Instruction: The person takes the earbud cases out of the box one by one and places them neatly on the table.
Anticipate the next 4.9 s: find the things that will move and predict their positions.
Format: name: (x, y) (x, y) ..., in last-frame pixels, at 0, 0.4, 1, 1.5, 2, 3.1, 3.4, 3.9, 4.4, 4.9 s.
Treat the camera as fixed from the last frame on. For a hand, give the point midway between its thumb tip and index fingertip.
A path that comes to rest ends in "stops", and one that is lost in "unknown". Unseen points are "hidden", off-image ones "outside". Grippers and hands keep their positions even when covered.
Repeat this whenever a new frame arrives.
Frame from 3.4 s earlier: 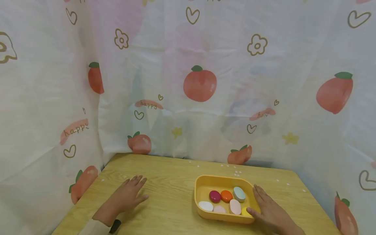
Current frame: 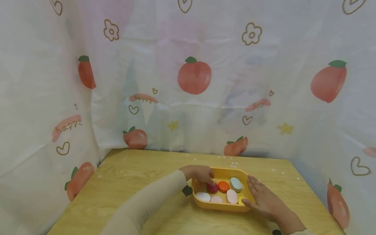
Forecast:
magenta round earbud case: (213, 188) (213, 187) (216, 190) (217, 187) (214, 179) (191, 173) (186, 174) (179, 178) (176, 179) (176, 179)
left hand: (219, 183) (219, 185) (222, 191) (222, 185) (221, 178) (199, 170) (194, 172) (188, 175) (184, 176) (184, 176)

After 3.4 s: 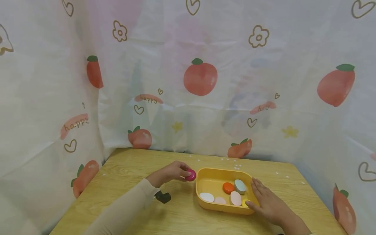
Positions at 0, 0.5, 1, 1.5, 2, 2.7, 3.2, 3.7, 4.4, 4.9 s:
magenta round earbud case: (190, 175) (184, 178) (180, 179) stops
left hand: (198, 173) (192, 176) (188, 177) (188, 177) (187, 177) (185, 175) (194, 169) (208, 169) (223, 171) (231, 174)

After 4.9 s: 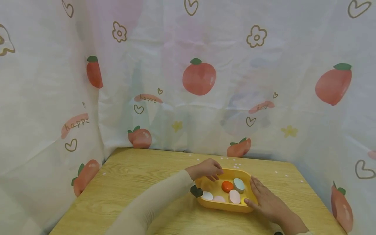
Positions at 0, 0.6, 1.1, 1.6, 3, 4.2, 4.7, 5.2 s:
orange round earbud case: (227, 186) (227, 186) (228, 187) (229, 188) (228, 183) (224, 176) (216, 174) (206, 172)
left hand: (230, 173) (235, 179) (232, 183) (236, 186) (236, 180) (230, 174) (222, 172) (212, 170)

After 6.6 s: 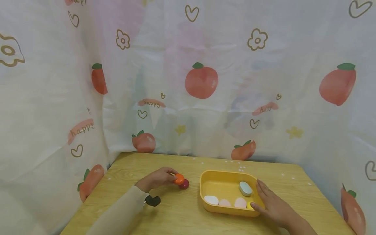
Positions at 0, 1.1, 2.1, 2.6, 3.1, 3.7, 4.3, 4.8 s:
left hand: (185, 177) (179, 178) (178, 180) (178, 178) (185, 170) (203, 173) (222, 179) (232, 189)

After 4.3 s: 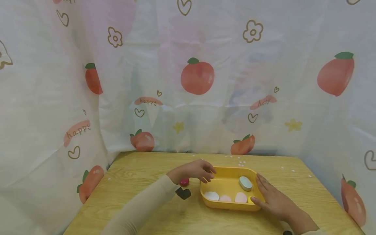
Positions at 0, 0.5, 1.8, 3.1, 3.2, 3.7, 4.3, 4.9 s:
white oval earbud case: (211, 196) (211, 196) (216, 197) (221, 195) (221, 194) (221, 188) (212, 182) (197, 178)
left hand: (221, 175) (231, 185) (231, 195) (231, 192) (231, 191) (230, 185) (221, 179) (207, 174)

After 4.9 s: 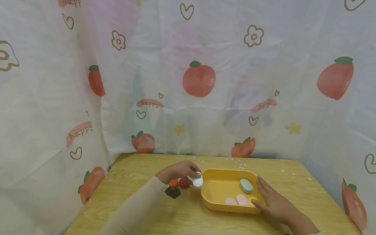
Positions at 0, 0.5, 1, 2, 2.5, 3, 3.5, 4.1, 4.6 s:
white oval earbud case: (197, 180) (185, 177) (175, 175) (162, 179) stops
left hand: (208, 176) (195, 172) (185, 169) (172, 173) (172, 175) (173, 176) (172, 174) (170, 164) (177, 161)

